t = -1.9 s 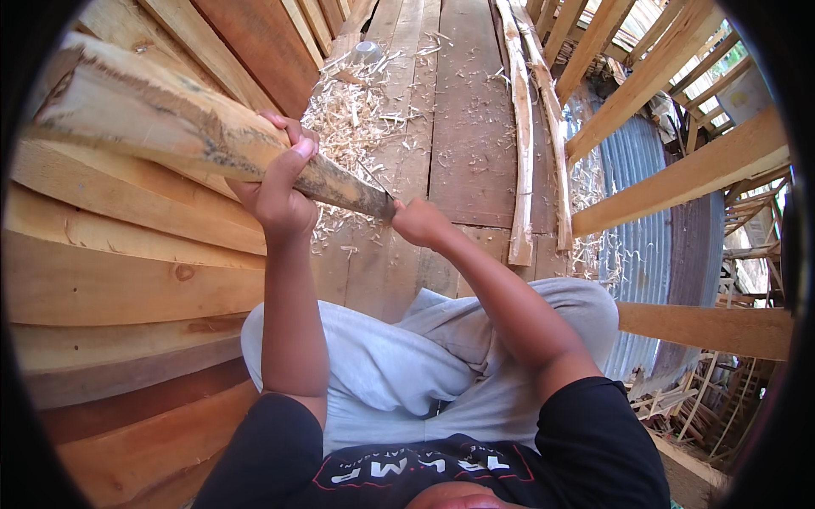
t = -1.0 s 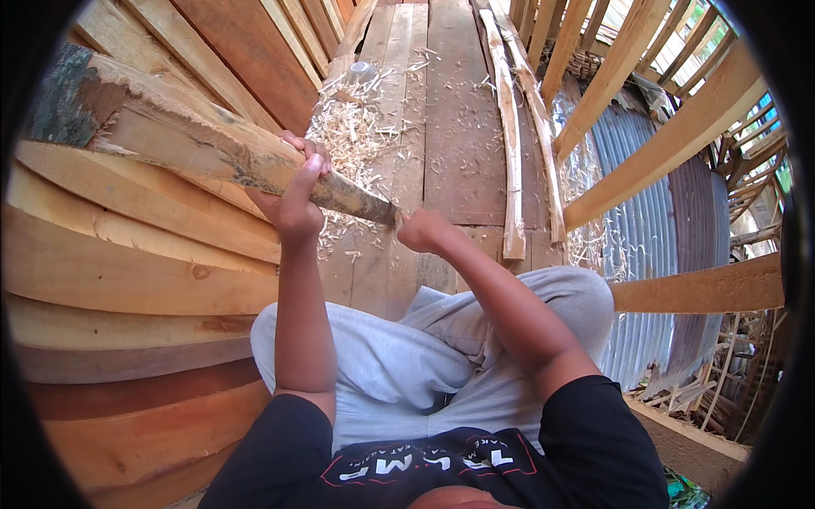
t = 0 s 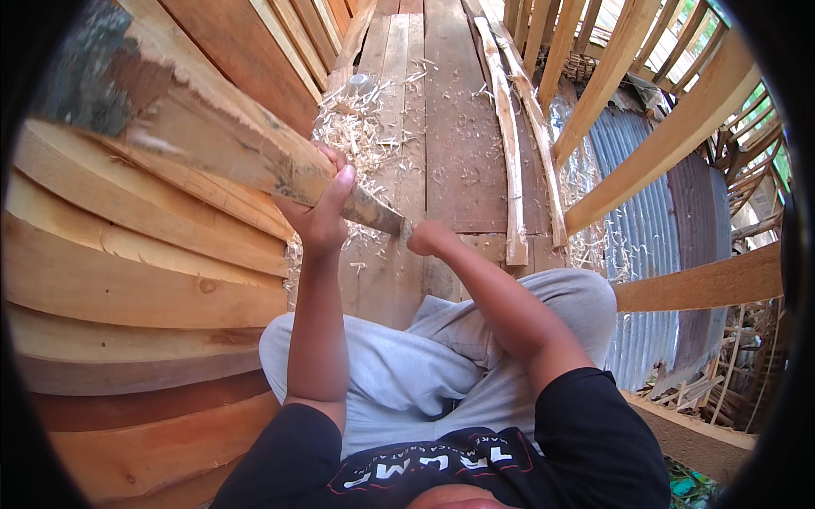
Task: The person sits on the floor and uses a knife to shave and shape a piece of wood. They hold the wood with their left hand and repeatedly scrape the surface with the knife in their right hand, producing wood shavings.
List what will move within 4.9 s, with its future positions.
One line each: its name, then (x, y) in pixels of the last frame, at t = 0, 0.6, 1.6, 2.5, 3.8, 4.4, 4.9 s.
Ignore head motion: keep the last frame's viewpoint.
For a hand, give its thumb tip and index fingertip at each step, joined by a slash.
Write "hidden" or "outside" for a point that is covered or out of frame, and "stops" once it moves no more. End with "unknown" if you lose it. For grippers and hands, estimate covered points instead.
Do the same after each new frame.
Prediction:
long wooden stave with bark: (255, 153) (239, 163) (242, 180) (248, 171) (242, 173) (235, 180) (246, 173)
knife: (402, 223) (383, 209) (366, 207) (372, 196) (371, 197) (350, 212) (380, 217)
left hand: (347, 171)/(327, 155) (313, 167)/(292, 156) (299, 167)/(274, 155) (307, 163)/(281, 149) (302, 174)/(280, 153) (293, 176)/(272, 157) (304, 172)/(281, 153)
right hand: (414, 235)/(419, 238) (381, 215)/(395, 233) (375, 217)/(388, 238) (385, 212)/(401, 238) (387, 214)/(398, 234) (370, 214)/(385, 237) (378, 216)/(388, 236)

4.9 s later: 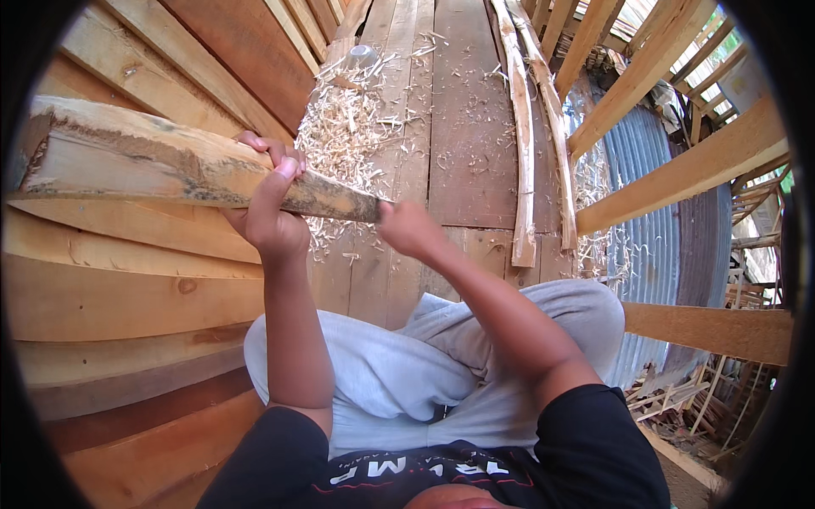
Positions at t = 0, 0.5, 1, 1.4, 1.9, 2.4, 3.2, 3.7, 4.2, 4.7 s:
long wooden stave with bark: (216, 171) (208, 170) (208, 164) (208, 169) (202, 174) (206, 171) (212, 170) (204, 176) (192, 163) (204, 166)
knife: (378, 207) (351, 177) (351, 177) (362, 194) (338, 193) (373, 202) (354, 190) (324, 173) (325, 170) (353, 172)
right hand: (376, 207)/(387, 228) (371, 200)/(387, 229) (373, 202)/(385, 226) (372, 204)/(384, 228) (366, 202)/(385, 228) (384, 209)/(400, 228) (367, 201)/(386, 229) (358, 202)/(378, 232) (361, 197)/(382, 223) (375, 196)/(394, 225)

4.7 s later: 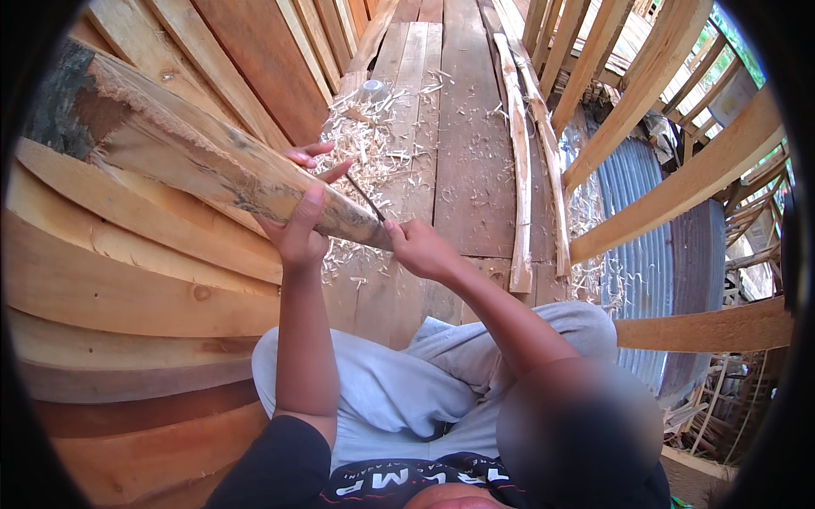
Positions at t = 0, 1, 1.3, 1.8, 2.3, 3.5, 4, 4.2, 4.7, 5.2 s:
long wooden stave with bark: (242, 176) (227, 196) (231, 191) (249, 203) (239, 212) (249, 207) (247, 205) (245, 215) stops
knife: (367, 199) (390, 180) (394, 216) (387, 224) (349, 206) (397, 219) (399, 222) (373, 217) (378, 221) (368, 220)
left hand: (317, 185)/(294, 151) (283, 177)/(262, 164) (292, 182)/(271, 173) (313, 180)/(293, 182) (283, 179)/(270, 188) (289, 175)/(271, 185) (286, 176)/(268, 183) stops
right hand: (386, 221)/(401, 250) (403, 206)/(408, 231) (404, 225)/(398, 257) (403, 227)/(403, 249) (392, 220)/(391, 240) (414, 221)/(413, 251) (415, 222)/(415, 246) (399, 222)/(405, 239) (404, 220)/(407, 247) (398, 218)/(402, 243)

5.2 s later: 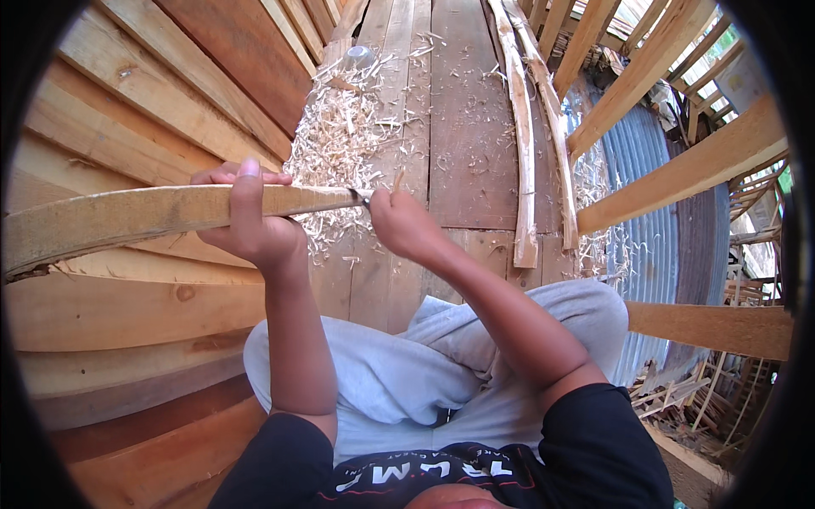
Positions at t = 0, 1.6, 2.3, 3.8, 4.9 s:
knife: (358, 195) (406, 201) (383, 193) (384, 190) (392, 182)
left hand: (246, 162)/(231, 173) (265, 159)/(246, 166) (241, 157)/(231, 172) (242, 154)/(236, 170) (247, 159)/(233, 172)
right hand: (390, 191)/(397, 217) (419, 212)/(422, 222) (403, 203)/(408, 217) (400, 192)/(406, 212) (406, 193)/(409, 211)

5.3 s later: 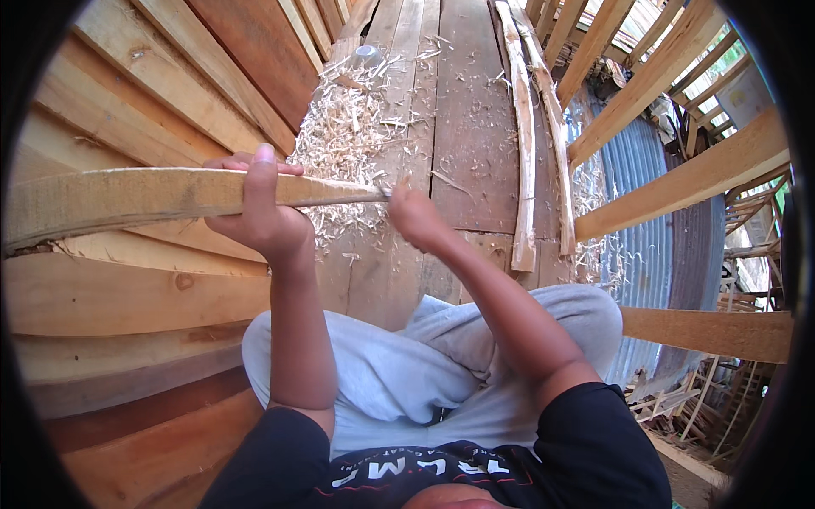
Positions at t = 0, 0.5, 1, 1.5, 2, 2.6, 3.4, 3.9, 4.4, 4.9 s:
knife: (382, 191) (399, 191) (410, 192) (403, 209) (413, 172) (393, 193) (392, 193) (408, 196) (408, 192) (352, 165)
left hand: (260, 151)/(247, 163) (253, 148)/(240, 160) (266, 140)/(250, 153) (257, 145)/(244, 154) (255, 158)/(239, 165) (252, 148)/(254, 157) (248, 148)/(256, 161) (248, 142)/(245, 150) (258, 134)/(225, 140) (252, 133)/(218, 143)
right hand: (401, 196)/(406, 217) (406, 190)/(411, 213) (418, 195)/(422, 211) (421, 213)/(424, 222) (432, 184)/(444, 207) (411, 192)/(411, 216) (417, 193)/(418, 215) (421, 192)/(421, 217) (424, 195)/(424, 219) (392, 183)/(390, 212)

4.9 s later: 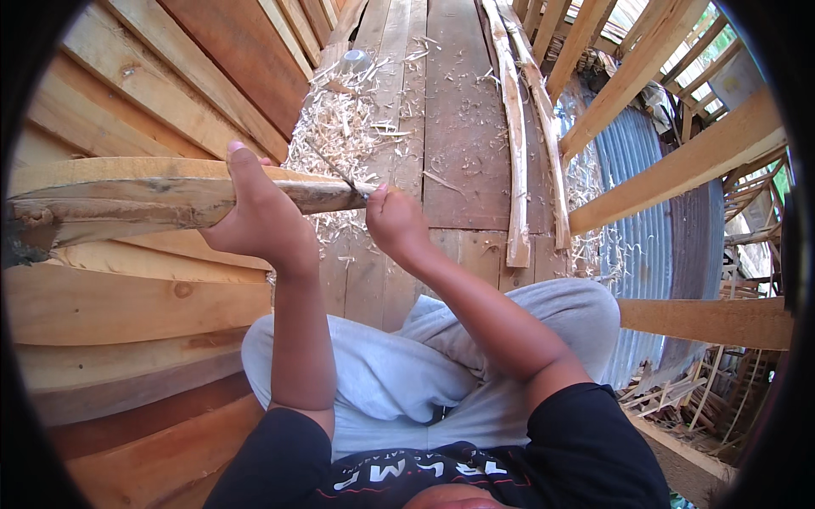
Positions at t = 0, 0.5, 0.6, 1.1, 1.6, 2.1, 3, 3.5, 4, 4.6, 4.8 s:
long wooden stave with bark: (210, 193) (207, 188) (200, 199) (201, 194) (176, 186) (189, 200) (173, 197) (173, 213) (174, 226) (183, 210) (179, 214)
knife: (339, 171) (337, 169) (332, 173) (339, 183) (375, 189) (323, 171) (340, 170) (345, 189) (320, 190) (347, 177) (334, 173)
left hand: (235, 147)/(204, 158) (245, 144)/(208, 152) (235, 153)/(201, 160) (238, 146)/(215, 150) (193, 160)/(177, 122) (238, 158)/(217, 149) (248, 153)/(223, 151) (240, 162)/(217, 160) (237, 170)/(214, 167) (242, 165)/(219, 163) (239, 163)/(216, 161)
right hand: (379, 186)/(379, 215) (380, 183)/(382, 216) (376, 184)/(382, 216) (373, 192)/(378, 215) (390, 192)/(393, 208) (375, 178)/(378, 211) (383, 185)/(381, 209) (375, 189)/(375, 212) (372, 189)/(377, 217) (382, 187)/(382, 210) (385, 180)/(391, 202)

